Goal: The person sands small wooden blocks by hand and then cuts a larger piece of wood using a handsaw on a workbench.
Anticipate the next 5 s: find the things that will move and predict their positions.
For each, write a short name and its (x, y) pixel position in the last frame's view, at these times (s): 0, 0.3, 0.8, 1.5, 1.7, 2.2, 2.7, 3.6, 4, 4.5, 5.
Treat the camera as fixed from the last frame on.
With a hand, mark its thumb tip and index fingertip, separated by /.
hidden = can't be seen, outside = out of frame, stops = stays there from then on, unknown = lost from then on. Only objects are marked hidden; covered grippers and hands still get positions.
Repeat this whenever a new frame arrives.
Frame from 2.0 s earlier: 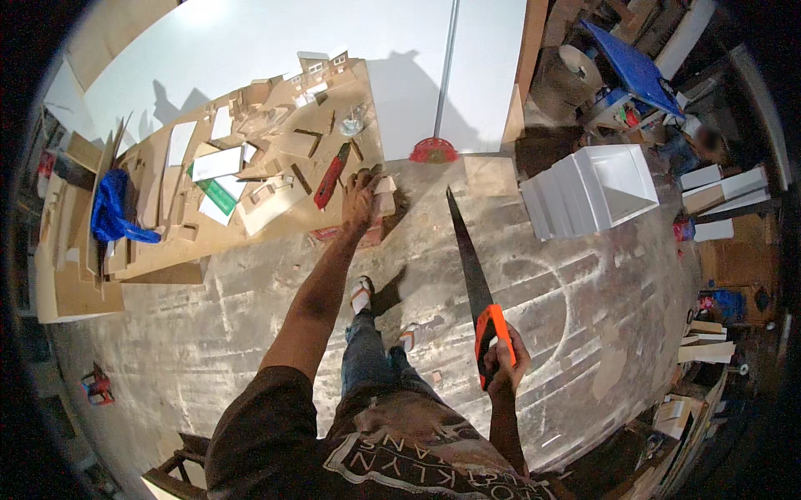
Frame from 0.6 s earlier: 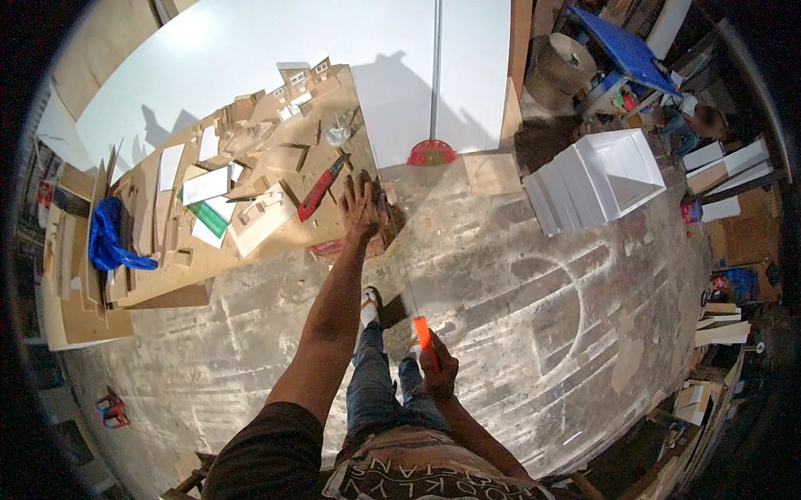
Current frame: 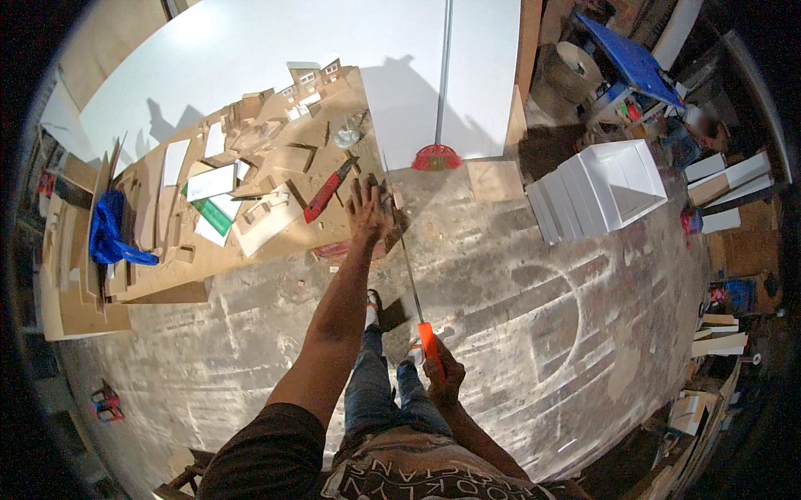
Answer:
handsaw with orange handle: (417, 302) (418, 297) (418, 291) (415, 284) (411, 273) (418, 277) (416, 288) (402, 224) (400, 232) (404, 235) (414, 254)
right hand: (430, 356)/(433, 336) (432, 352)/(436, 333) (425, 353)/(440, 326) (417, 353)/(438, 324) (415, 340)/(438, 313) (424, 342)/(444, 317) (418, 348)/(437, 325) (406, 281)/(428, 244) (406, 287)/(423, 256) (413, 288)/(428, 261) (420, 320)/(438, 288)

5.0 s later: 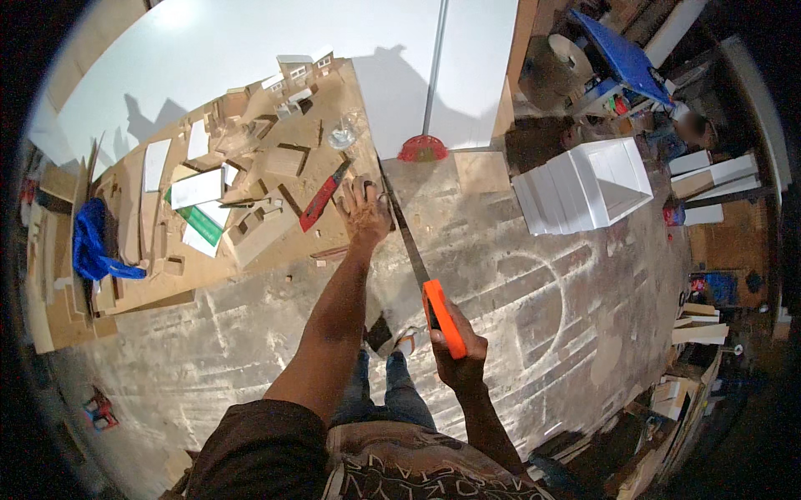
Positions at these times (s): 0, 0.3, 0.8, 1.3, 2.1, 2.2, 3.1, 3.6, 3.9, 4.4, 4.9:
handsaw with orange handle: (422, 272) (419, 262) (405, 243) (402, 236) (400, 201) (395, 204) (392, 209) (400, 196) (393, 196) (394, 191) (406, 224)
left hand: (380, 204)/(371, 189) (384, 206)/(374, 192) (380, 200)/(367, 188) (383, 202)/(370, 188) (387, 206)/(376, 186) (386, 206)/(375, 188) (385, 216)/(389, 203) (396, 215)/(391, 198) (388, 217)/(388, 201) stops
right hand: (430, 338)/(446, 306) (421, 321)/(440, 290) (411, 299)/(426, 267) (410, 283)/(424, 251) (404, 229)/(412, 209) (403, 236)/(414, 215) (395, 251)/(409, 221) (400, 219)/(411, 200) (397, 220)/(409, 201) (398, 211)/(409, 197) (411, 253)/(424, 226)

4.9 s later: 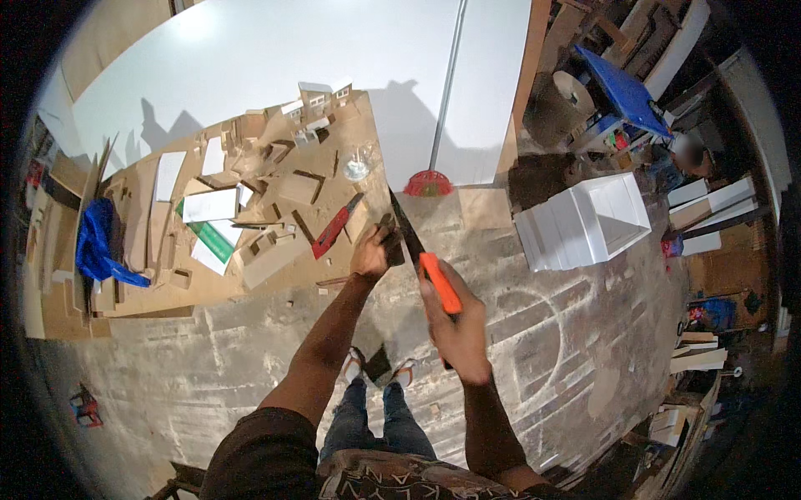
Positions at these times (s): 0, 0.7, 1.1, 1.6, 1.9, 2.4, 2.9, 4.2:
handsaw with orange handle: (419, 255) (407, 220) (405, 223) (405, 246) (405, 251) (412, 253) (405, 229) (411, 258)
small wooden piece: (390, 232) (387, 228) (390, 229) (389, 226) (385, 214) (386, 217) (390, 217) (389, 234)
left hand: (394, 245)/(398, 231) (392, 248)/(402, 234) (391, 249)/(398, 237) (388, 214)/(383, 206) (382, 202)/(369, 189) (374, 208)/(368, 187) (382, 202)/(373, 186) (388, 250)/(394, 234)
right hand: (423, 283)/(436, 258) (416, 257)/(433, 227) (412, 266)/(424, 242) (404, 292)/(420, 263) (405, 298)/(418, 271) (417, 301)/(437, 267) (408, 265)/(420, 245) (414, 303)/(426, 280)

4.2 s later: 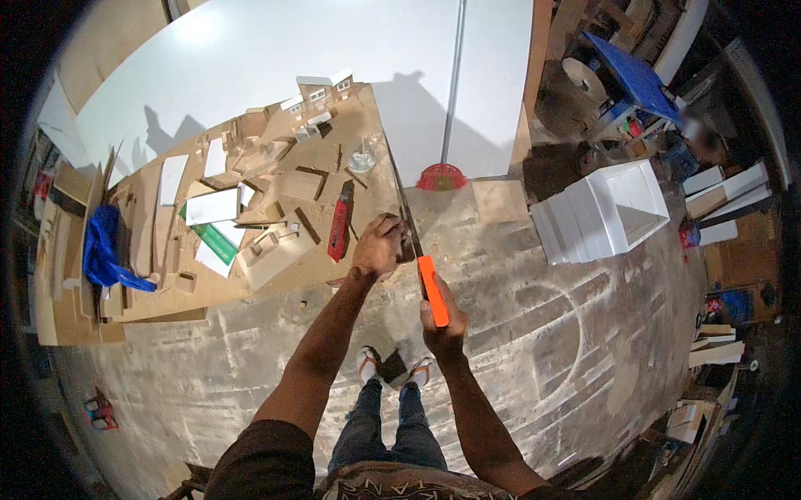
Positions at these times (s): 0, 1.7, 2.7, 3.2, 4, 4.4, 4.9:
handsaw with orange handle: (419, 252) (421, 253) (420, 211) (411, 218) (424, 249) (408, 200) (399, 191)
small wooden piece: (398, 229) (391, 228) (402, 222) (397, 219) (387, 218) (394, 216) (387, 210)
left hand: (398, 246)/(403, 228) (392, 229)/(400, 215) (409, 238)/(413, 222) (408, 239)/(410, 220) (393, 233)/(398, 218) (401, 228)/(406, 210) (389, 224)/(398, 210)
right hand: (424, 300)/(437, 276) (430, 294)/(441, 267) (417, 240)/(428, 222) (408, 244)/(418, 223) (435, 286)/(449, 258) (412, 213)/(426, 197) (393, 208)/(404, 202)

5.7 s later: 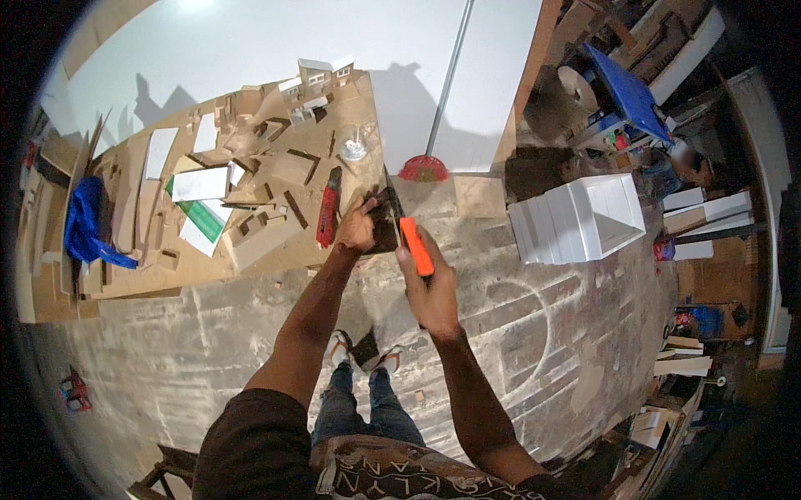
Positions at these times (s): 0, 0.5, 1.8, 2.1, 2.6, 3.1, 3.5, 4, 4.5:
handsaw with orange handle: (402, 221) (393, 195) (414, 289) (420, 267) (398, 225) (406, 211) (405, 233) (410, 211) (415, 275)
left hand: (379, 227)/(385, 214) (383, 220)/(389, 210) (375, 228)/(385, 210) (373, 227)/(384, 213) (372, 225)/(380, 215) (376, 220)/(387, 208) (375, 226)/(386, 212) (389, 223)/(393, 206) (366, 218)/(375, 199)
right hand: (401, 253)/(416, 226) (388, 202)/(398, 190) (414, 341)/(433, 314) (433, 321)/(450, 286) (405, 262)/(418, 238) (414, 216)/(421, 204) (403, 278)/(418, 258) (408, 235)/(420, 217) (422, 328)/(440, 291)

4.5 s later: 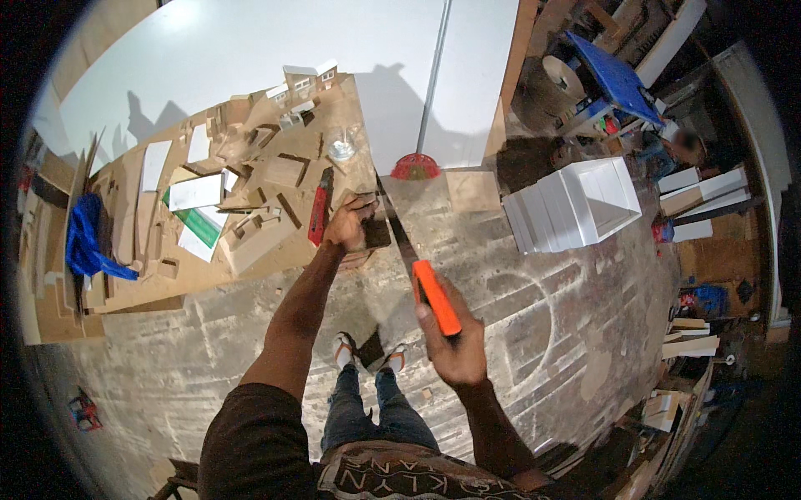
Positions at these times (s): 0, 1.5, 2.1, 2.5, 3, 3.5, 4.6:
handsaw with orange handle: (412, 260) (399, 229) (470, 334) (501, 373) (390, 182) (147, 191) (140, 219)
small wooden piece: (367, 206) (369, 207) (378, 208) (392, 191) (342, 260) (232, 378) (191, 295)
red utility knife: (320, 207) (320, 207) (320, 207) (320, 207) (320, 207) (320, 207) (325, 184)
left hand: (365, 214)/(374, 196) (372, 214)/(380, 201) (370, 219)/(382, 199) (391, 216)/(396, 190) (341, 266)/(342, 254) (229, 375)/(237, 372) (196, 300)/(196, 295)
right hand: (421, 311)/(437, 275) (402, 258)/(414, 235) (493, 411)/(510, 374) (506, 436)/(530, 407) (524, 274)/(499, 218) (187, 157)/(188, 192) (313, 200)/(336, 180)

